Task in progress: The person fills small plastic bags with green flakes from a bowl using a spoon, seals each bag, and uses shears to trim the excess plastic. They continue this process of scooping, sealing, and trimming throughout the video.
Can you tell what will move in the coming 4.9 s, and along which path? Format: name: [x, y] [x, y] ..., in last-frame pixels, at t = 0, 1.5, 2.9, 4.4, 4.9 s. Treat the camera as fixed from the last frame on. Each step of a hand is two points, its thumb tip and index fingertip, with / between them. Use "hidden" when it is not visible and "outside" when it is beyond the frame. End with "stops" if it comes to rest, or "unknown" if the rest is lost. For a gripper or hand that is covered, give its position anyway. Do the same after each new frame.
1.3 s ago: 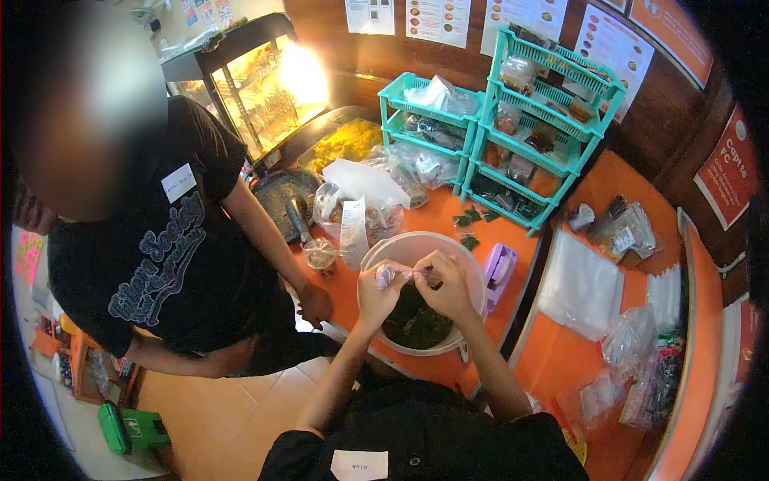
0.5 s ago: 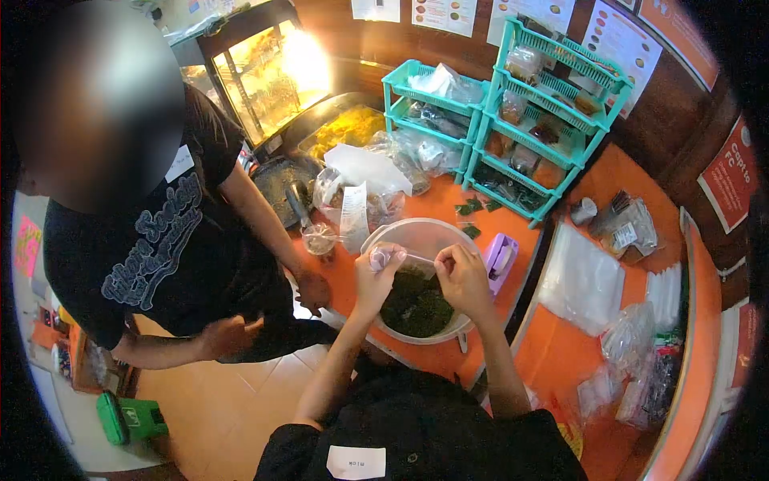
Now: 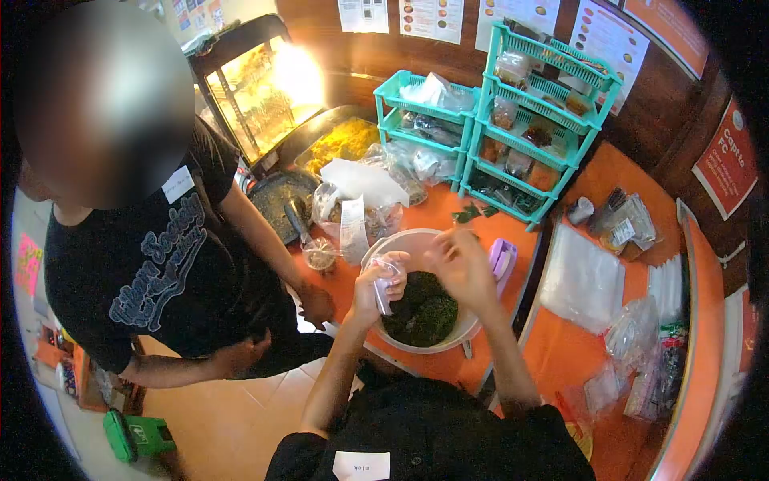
small clear bag of green flakes: hidden [430, 288] [407, 269] [385, 254] [389, 253]
bunch of empty small plastic bags: [382, 286] [408, 289] [394, 273] [375, 258] [379, 257]
left hand: [390, 270]/[405, 258] [428, 286]/[426, 290] [416, 273]/[406, 253] [400, 253]/[382, 237] [401, 257]/[385, 240]
right hand: [428, 256]/[437, 238] [433, 291]/[436, 293] [437, 256]/[442, 260] [423, 304]/[422, 295] [438, 283]/[433, 282]

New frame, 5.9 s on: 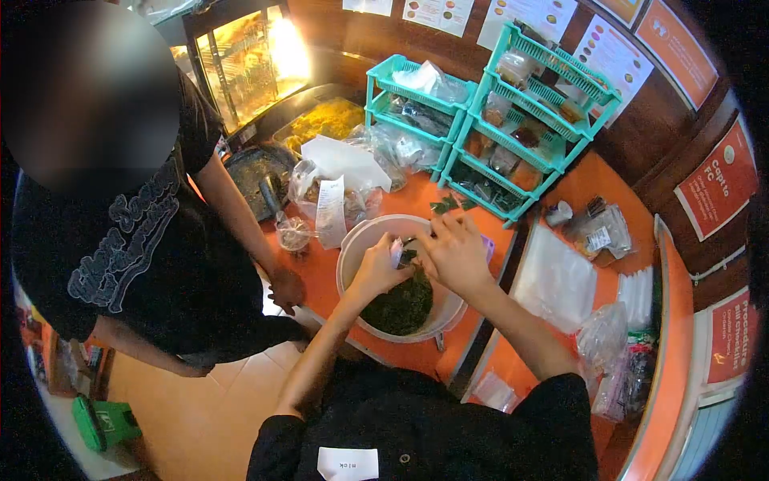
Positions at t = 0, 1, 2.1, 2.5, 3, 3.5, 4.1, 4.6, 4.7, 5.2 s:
small clear bag of green flakes: [406, 255] [393, 260] [390, 271] [386, 267] [443, 202] [414, 203] stops
small clear plastic bag: hidden hidden hidden hidden hidden hidden [417, 281] [399, 278] [396, 279] [370, 278]
bunch of empty small plastic bags: [395, 253] [361, 257] [370, 264] [350, 262] [367, 277] [366, 285] [384, 269] [371, 266] [366, 270] [310, 285]
metal spoon: [417, 243] hidden hidden hidden hidden hidden hidden hidden hidden [359, 312]
left hand: [413, 264]/[399, 239] [392, 245]/[389, 246] [396, 256]/[395, 255] [377, 249]/[375, 249] [386, 258]/[395, 244] [377, 281]/[388, 265] [410, 271]/[407, 260] [395, 262]/[394, 264] [390, 268]/[390, 269] [343, 281]/[341, 282]
right hand: [431, 249]/[427, 238] [413, 252]/[417, 250] [406, 260]/[410, 256] [415, 265]/[421, 263] [476, 204]/[482, 201] [389, 260]/[384, 250] [421, 262]/[425, 255] [409, 270]/[410, 267] [405, 276]/[406, 273] [374, 279]/[382, 282]

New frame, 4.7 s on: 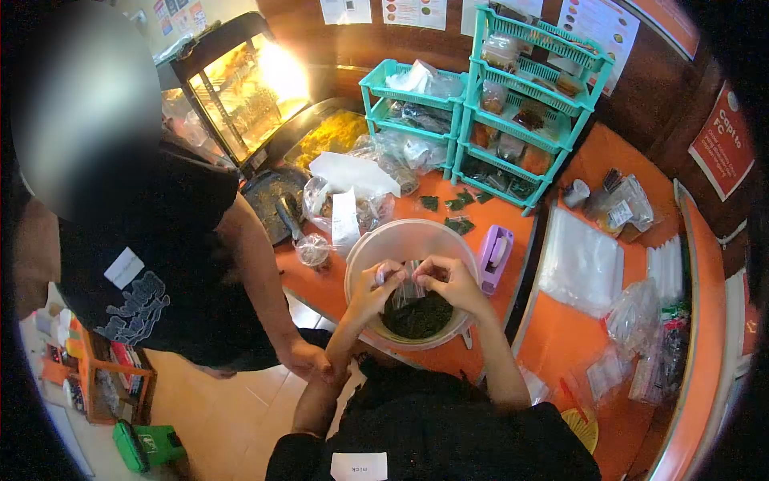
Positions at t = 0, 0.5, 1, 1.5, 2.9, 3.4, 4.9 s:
small clear plastic bag: [410, 284] [383, 286] [362, 293] [386, 274] [361, 297] [373, 316] [379, 285]
bunch of empty small plastic bags: [380, 278] [324, 298] [291, 336] [323, 385] hidden [347, 314] [366, 297]
left hand: [403, 274]/[404, 274] [354, 292]/[353, 293] [303, 336]/[297, 334] [330, 379]/[325, 376] [315, 345]/[314, 342] [365, 306]/[374, 313] [391, 293]/[376, 268]
right hand: [418, 279]/[418, 277] [387, 286]/[395, 288] [359, 296]/[367, 295] [382, 272]/[393, 274] [361, 302]/[370, 300] [370, 312]/[379, 311] [392, 276]/[392, 270]

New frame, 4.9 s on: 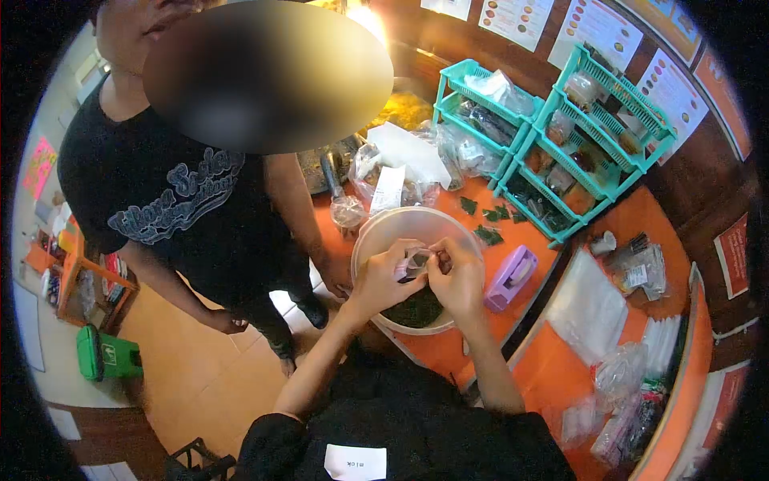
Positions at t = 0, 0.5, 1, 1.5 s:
small clear plastic bag: [417, 262] [399, 234] [402, 234] [405, 235]
bunch of empty small plastic bags: [401, 269] [381, 236] [386, 238] [389, 239]
left hand: [427, 273]/[421, 244] [411, 240]/[396, 226] stops
right hand: [432, 257]/[434, 251] [443, 292]/[442, 290] [423, 296]/[417, 291] [416, 289]/[408, 282]

